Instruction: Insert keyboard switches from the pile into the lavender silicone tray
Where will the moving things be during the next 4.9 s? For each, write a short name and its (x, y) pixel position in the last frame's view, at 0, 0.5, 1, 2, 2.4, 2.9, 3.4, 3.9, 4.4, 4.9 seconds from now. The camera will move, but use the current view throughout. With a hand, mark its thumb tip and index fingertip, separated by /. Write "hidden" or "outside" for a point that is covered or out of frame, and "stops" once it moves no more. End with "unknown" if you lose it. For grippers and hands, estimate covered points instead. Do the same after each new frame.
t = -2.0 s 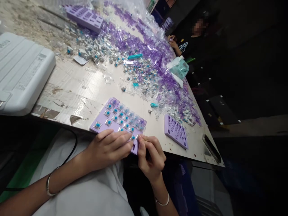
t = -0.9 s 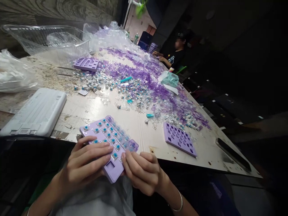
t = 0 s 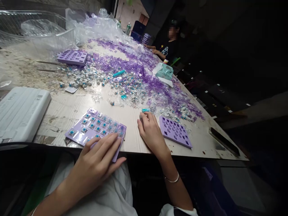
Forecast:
lavender tray filled with blue switches: (96, 134) (100, 135) (99, 136) (104, 125) (105, 125) (104, 127) (105, 126) (105, 127) stops
blue-stem keyboard switch: (141, 119) (143, 125) (139, 123) (132, 132) (124, 142) (127, 139) (121, 139) (122, 141) (122, 140) (122, 146)
left hand: (123, 156)/(124, 140) (118, 156)/(121, 140) (119, 158)/(122, 145) (127, 145)/(127, 132) (109, 137)/(110, 126) (110, 139)/(112, 129) (111, 142)/(111, 130) stops
right hand: (140, 120)/(138, 113) (139, 122)/(141, 124) (137, 124)/(136, 123) (133, 135)/(130, 130) (127, 143)/(117, 137) (127, 141)/(124, 138) (124, 138)/(119, 138) (122, 140)/(119, 141) (123, 144)/(118, 141) (117, 146)/(113, 145)

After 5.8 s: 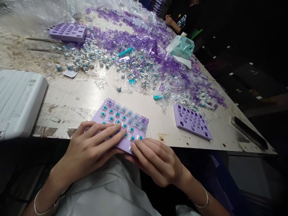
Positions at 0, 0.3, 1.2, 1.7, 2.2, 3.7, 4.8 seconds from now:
lavender tray filled with blue switches: (121, 125) (121, 126) (116, 131) (117, 133) (112, 118) (106, 176) (103, 180)
blue-stem keyboard switch: (131, 148) (132, 149) (133, 151) (136, 139) (140, 125) hidden hidden
left hand: (119, 142)/(125, 131) (120, 144)/(124, 130) (119, 153)/(120, 131) (108, 153)/(117, 141) (103, 152)/(115, 133) (97, 192)/(101, 162) (88, 174)/(101, 161)
right hand: (129, 155)/(129, 148) (134, 152)/(132, 146) (129, 164)/(131, 154) (140, 177)/(135, 149) (131, 127)/(146, 108) (113, 173)/(108, 170) (110, 187)/(103, 169)

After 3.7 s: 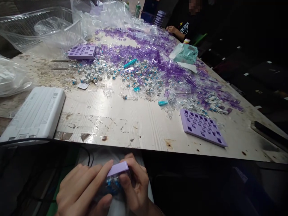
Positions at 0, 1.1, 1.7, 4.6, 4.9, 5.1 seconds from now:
lavender tray filled with blue switches: (115, 179) (112, 183) (122, 181) (127, 118) stops
left hand: (107, 191)/(111, 164) (99, 175)/(110, 164) (74, 181)/(79, 152) unknown
right hand: (121, 175)/(117, 173) (119, 189)/(112, 171) (140, 182)/(137, 164) (158, 133)/(147, 123) (156, 133)/(146, 122) (153, 132)/(146, 124)

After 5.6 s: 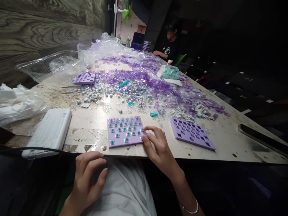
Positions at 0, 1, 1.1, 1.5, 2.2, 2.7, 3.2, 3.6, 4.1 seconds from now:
lavender tray filled with blue switches: (126, 131) (126, 132) (127, 132) (128, 132) (127, 131) (127, 130) (128, 133) (125, 139) (124, 139)
clear plastic keycap: hidden hidden hidden hidden (138, 104) (134, 111) (122, 120) (115, 131) (113, 133)
left hand: (101, 166)/(105, 163) (117, 159)/(124, 146) (114, 159)/(122, 146) (153, 158)/(155, 142) (147, 153)/(148, 145) (148, 154)/(148, 145) (124, 156)/(128, 144) (119, 165)/(122, 152) (102, 149)/(109, 139)
right hand: (146, 139)/(144, 145) (141, 100)/(138, 101) (140, 103)/(138, 105) (140, 102)/(138, 104) (140, 104)/(137, 107) (133, 112)/(135, 111) (123, 123)/(123, 120) (120, 134)/(116, 131) (117, 136)/(114, 134)

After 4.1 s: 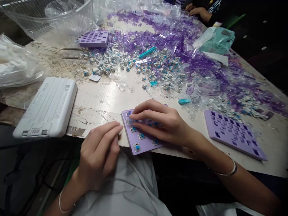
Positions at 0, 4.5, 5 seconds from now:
lavender tray filled with blue switches: (145, 130) (153, 130) (154, 130)
left hand: (114, 139)/(124, 127) (125, 133)/(135, 119) unknown

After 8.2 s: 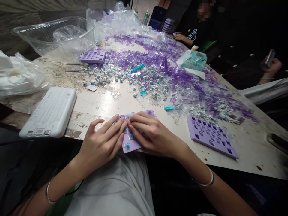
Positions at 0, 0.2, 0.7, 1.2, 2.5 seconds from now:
lavender tray filled with blue switches: (136, 132) (138, 132) (139, 133) (142, 147) (116, 167)
left hand: (122, 134)/(130, 123) (120, 134)/(129, 122) (126, 136)/(134, 123) (121, 170)/(125, 174) unknown
right hand: (130, 128)/(128, 133) (133, 127)/(126, 126) (134, 130)/(124, 121) (136, 151)/(130, 136) (117, 180)/(123, 163)

